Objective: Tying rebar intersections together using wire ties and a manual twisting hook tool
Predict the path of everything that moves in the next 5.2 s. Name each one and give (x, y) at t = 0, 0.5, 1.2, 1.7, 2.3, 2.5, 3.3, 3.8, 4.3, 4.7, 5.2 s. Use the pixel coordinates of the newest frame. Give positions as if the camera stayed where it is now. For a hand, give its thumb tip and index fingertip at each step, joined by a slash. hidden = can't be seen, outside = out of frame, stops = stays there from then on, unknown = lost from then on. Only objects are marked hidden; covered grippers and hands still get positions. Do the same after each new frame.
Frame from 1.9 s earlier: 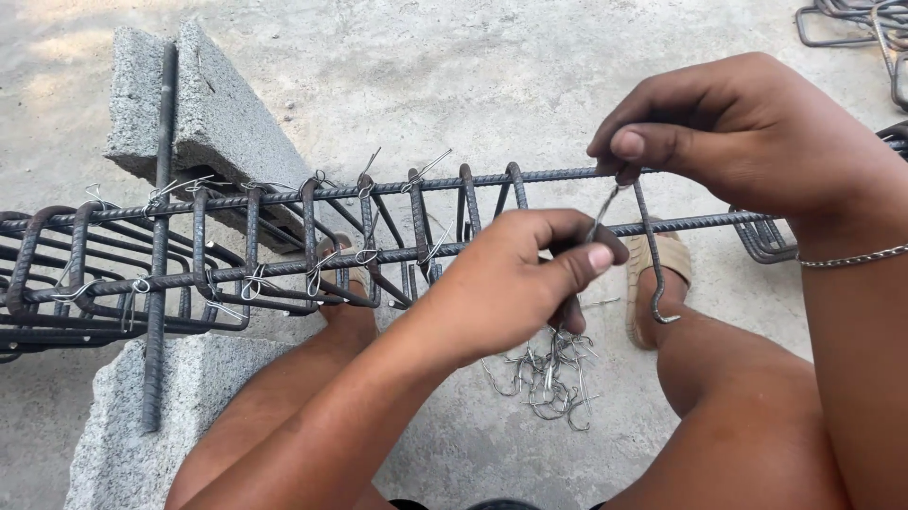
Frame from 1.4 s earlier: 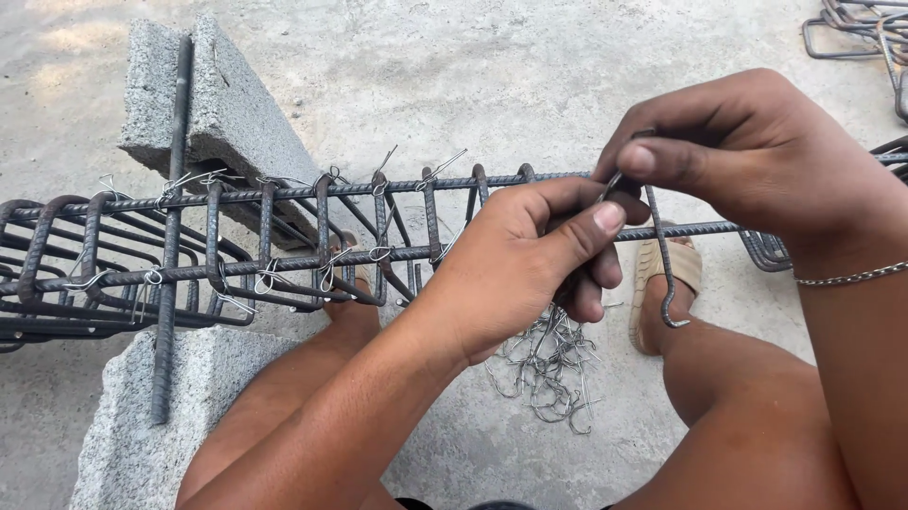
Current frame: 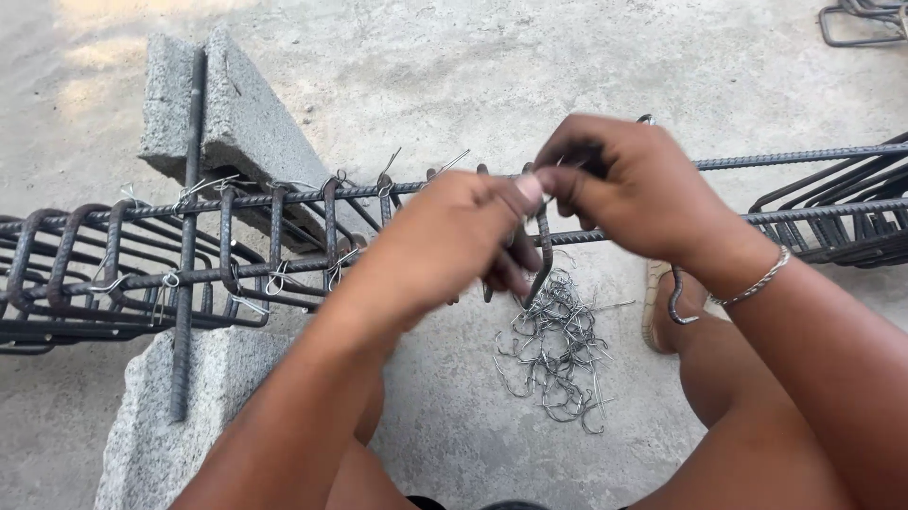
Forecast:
steel twisting hook with loop handle: (674, 272) (674, 272) (674, 272) (674, 272) (674, 272) (662, 220) (659, 210) (666, 196) (673, 143) (653, 105) (630, 95)
folded wire tie: (539, 184) (498, 157) (446, 115) (367, 83) (467, 107) (448, 136) (475, 159) (494, 167) (492, 168) (500, 164) (501, 168)
left hand: (528, 183)/(540, 240) (527, 171)/(535, 158) (434, 118)/(449, 79) (360, 110)/(371, 46) (467, 138)/(489, 131) (446, 162)/(458, 157) (468, 179)/(470, 174) (480, 189)/(479, 184) (488, 195)/(484, 187) (483, 191)/(483, 187) (483, 197)/(487, 194)
right hand: (550, 181)/(548, 180) (573, 106)/(553, 118) (512, 273)/(531, 253) (500, 168)/(517, 222) (591, 174)/(583, 139) (621, 148)/(625, 132) (628, 159)/(663, 90) (643, 137)/(646, 102) (737, 21)/(740, 5) (755, 7)/outside (716, 3)/outside

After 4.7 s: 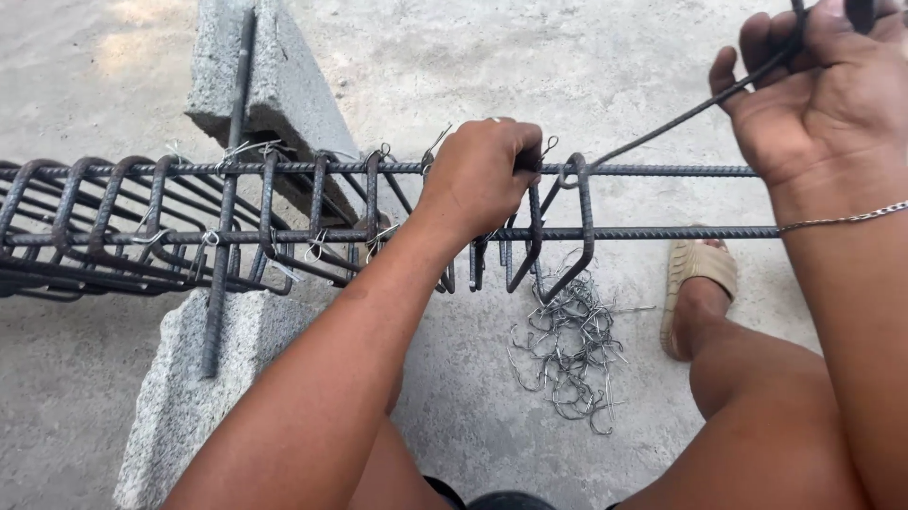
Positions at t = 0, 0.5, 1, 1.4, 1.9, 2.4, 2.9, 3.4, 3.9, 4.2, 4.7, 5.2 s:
steel twisting hook with loop handle: (717, 99) (698, 84) (703, 78) (693, 87) (718, 100) (802, 76) (801, 81) (539, 285) (518, 273) (506, 282) (499, 297) (495, 268)
folded wire tie: (546, 149) (547, 152) (551, 152) (550, 145) (560, 145) (577, 136) (576, 149) (571, 143) (549, 157) (545, 157) (543, 170) (560, 135)
left hand: (525, 175)/(526, 171) (525, 181)/(530, 178) (525, 184)/(539, 177) (524, 192)/(529, 184) (528, 198)/(527, 193) (536, 182)/(537, 183) (541, 164)/(536, 160) (543, 164)/(543, 154) (546, 151)/(546, 141) (556, 151)/(553, 145) (554, 166)/(551, 158) (540, 134)/(548, 108)
right hand: (834, 5)/outside outside outside (791, 10)/(803, 29) (804, 20)/(836, 78) (774, 62)/(695, 8) (650, 200)/(612, 138) (477, 390)/(424, 312) (413, 376)/(405, 329) (413, 372)/(423, 364) (417, 389)/(417, 369) (469, 333)/(427, 279)

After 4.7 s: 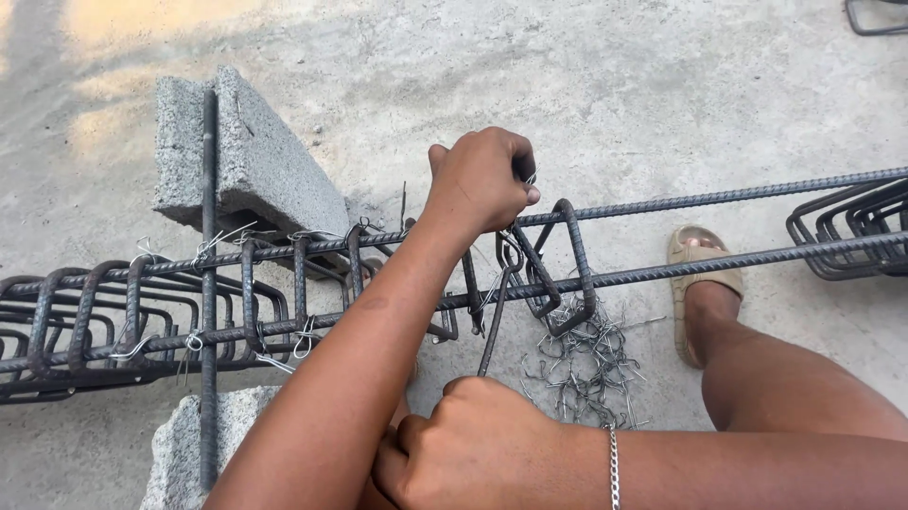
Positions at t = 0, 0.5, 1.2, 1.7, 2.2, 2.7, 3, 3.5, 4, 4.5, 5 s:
steel twisting hook with loop handle: (482, 371) (452, 375) (729, 200) (728, 213) (706, 216) (691, 221) (711, 207) (740, 196) (773, 184) (748, 186) (673, 227)
folded wire tie: (514, 224) (510, 189) stops
rectangular rebar stirrup: (539, 269) (539, 269) (522, 275) (523, 270) (513, 268) (509, 265) (508, 263) (482, 244) stops
left hand: (533, 194)/(528, 186) (509, 172)/(514, 142) (528, 255)/(505, 200) (537, 263)/(517, 230) (538, 276)/(513, 234) (532, 297)/(511, 253) (535, 300)/(510, 246) (522, 228)/(514, 183) (567, 391)/(561, 394) (538, 378)/(541, 351) (515, 332)/(520, 324)
right hand: (410, 476)/(408, 450) (450, 430)/(396, 375) (768, 156)/(714, 80) (736, 180)/(687, 104) (709, 192)/(672, 118) (700, 197)/(656, 124) (727, 176)/(691, 109) (749, 167)/(706, 101) (759, 130)/(734, 59) (783, 87)/(762, 95) (636, 192)/(618, 169)

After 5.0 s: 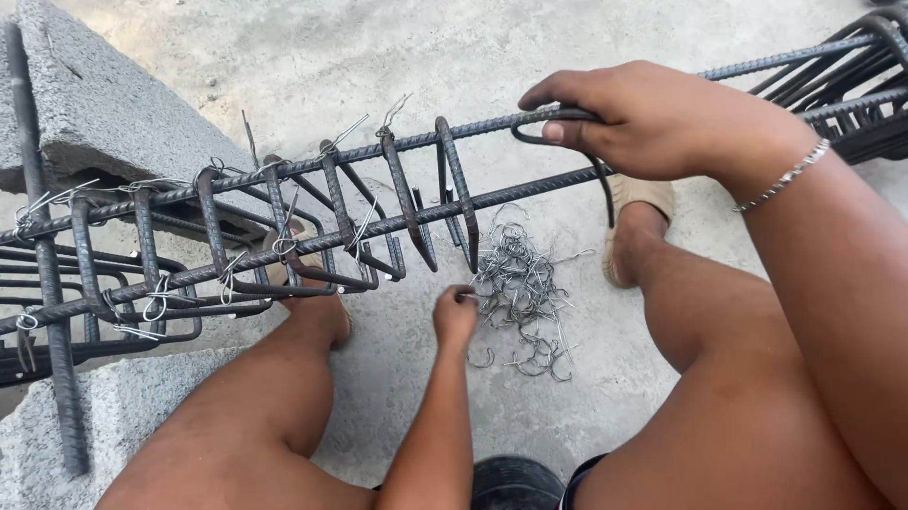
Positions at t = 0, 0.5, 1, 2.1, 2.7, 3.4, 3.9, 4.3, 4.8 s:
steel twisting hook with loop handle: (599, 167) (604, 190) (601, 203) (600, 206) (601, 205) (603, 211) (606, 208) (613, 203) (631, 215)
folded wire tie: hidden hidden hidden hidden (490, 309) (500, 326) (561, 381) (511, 325) (369, 166)
left hand: (472, 303)/(477, 294) (472, 317)/(469, 305) (480, 321)/(482, 310) (511, 332)/(513, 320) (495, 319)/(496, 300) (495, 329)/(513, 315) (547, 363)/(545, 365) (499, 311)/(513, 317) (392, 199)/(381, 203)
right hand: (555, 131)/(538, 109) (562, 138)/(535, 105) (563, 136)/(533, 116) (558, 131)/(531, 114) (558, 133)/(532, 113) (563, 132)/(539, 112) (569, 131)/(547, 113) (562, 137)/(548, 121) (581, 135)/(557, 129)

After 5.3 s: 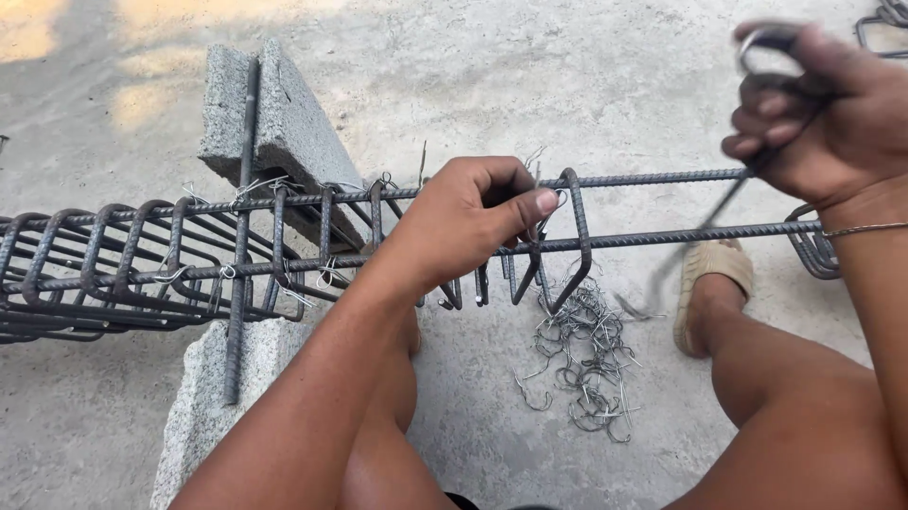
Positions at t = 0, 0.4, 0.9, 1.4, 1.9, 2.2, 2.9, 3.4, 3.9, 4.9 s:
steel twisting hook with loop handle: (745, 173) (741, 127) (739, 114) (728, 122) (724, 124) (730, 110) (725, 117) (724, 109) (753, 95) (861, 110)
folded wire tie: (539, 191) (567, 223) (574, 216) (558, 224) (548, 235) (544, 231) (551, 234) (545, 229) (593, 157) (659, 207)
left hand: (553, 199)/(533, 220) (569, 224)/(545, 242) (568, 223)/(546, 238) (559, 218)/(535, 240) (549, 207)/(532, 231) (550, 211)/(528, 234) (546, 212)/(524, 235) (551, 212)/(527, 231) (590, 178)/(610, 194) (650, 295)/(653, 314)
right hand: (802, 36)/(751, 35) (858, 17)/(858, 35) (844, 25)/(865, 50) (829, 31)/(853, 59) (828, 38)/(849, 65) (835, 23)/(861, 57) (819, 34)/(840, 56) (824, 19)/(830, 43) (838, 19)/(858, 36) outside

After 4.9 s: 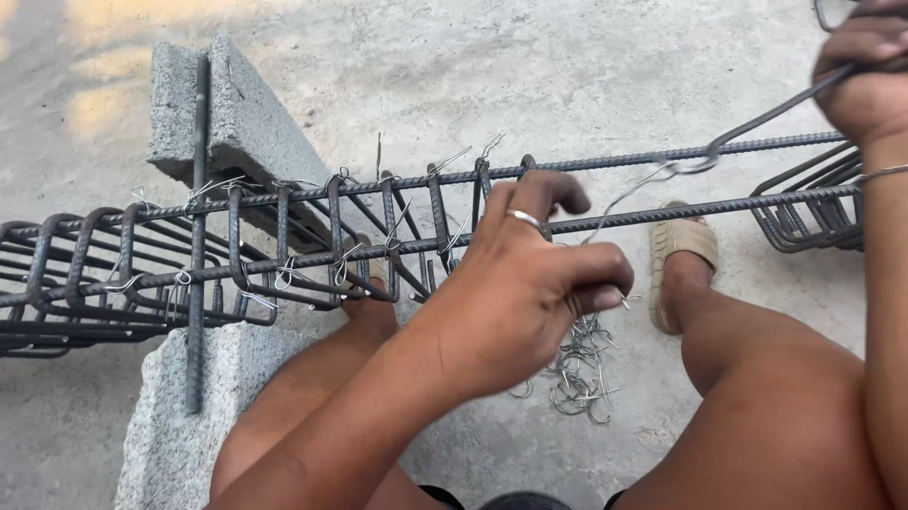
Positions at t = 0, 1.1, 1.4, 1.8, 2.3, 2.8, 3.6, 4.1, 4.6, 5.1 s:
steel twisting hook with loop handle: (820, 86) (780, 106) (783, 124) (757, 133) (861, 127) (791, 140) (631, 152) (660, 214) stops
folded wire tie: (624, 195) (606, 283) (663, 302) (734, 344) (637, 253) (629, 246) (609, 186) (628, 180) (555, 187) (525, 194)
left hand: (608, 288)/(614, 306) (607, 361)/(614, 380) (652, 399)/(642, 406) (715, 483)/(720, 419) (629, 316)/(662, 341) (601, 284)/(609, 300) (577, 233)/(610, 234) (577, 240)/(610, 236) (515, 214)/(530, 212) (502, 199)/(517, 210)
right hand: (880, 1)/(906, 9) outside (823, 3)/(818, 13) (778, 19)/(775, 24) (866, 25)/(870, 54) (837, 3)/(821, 23) (645, 163)/(633, 152) (609, 161)/(626, 125) (601, 152)/(568, 138) (540, 191)/(562, 201)

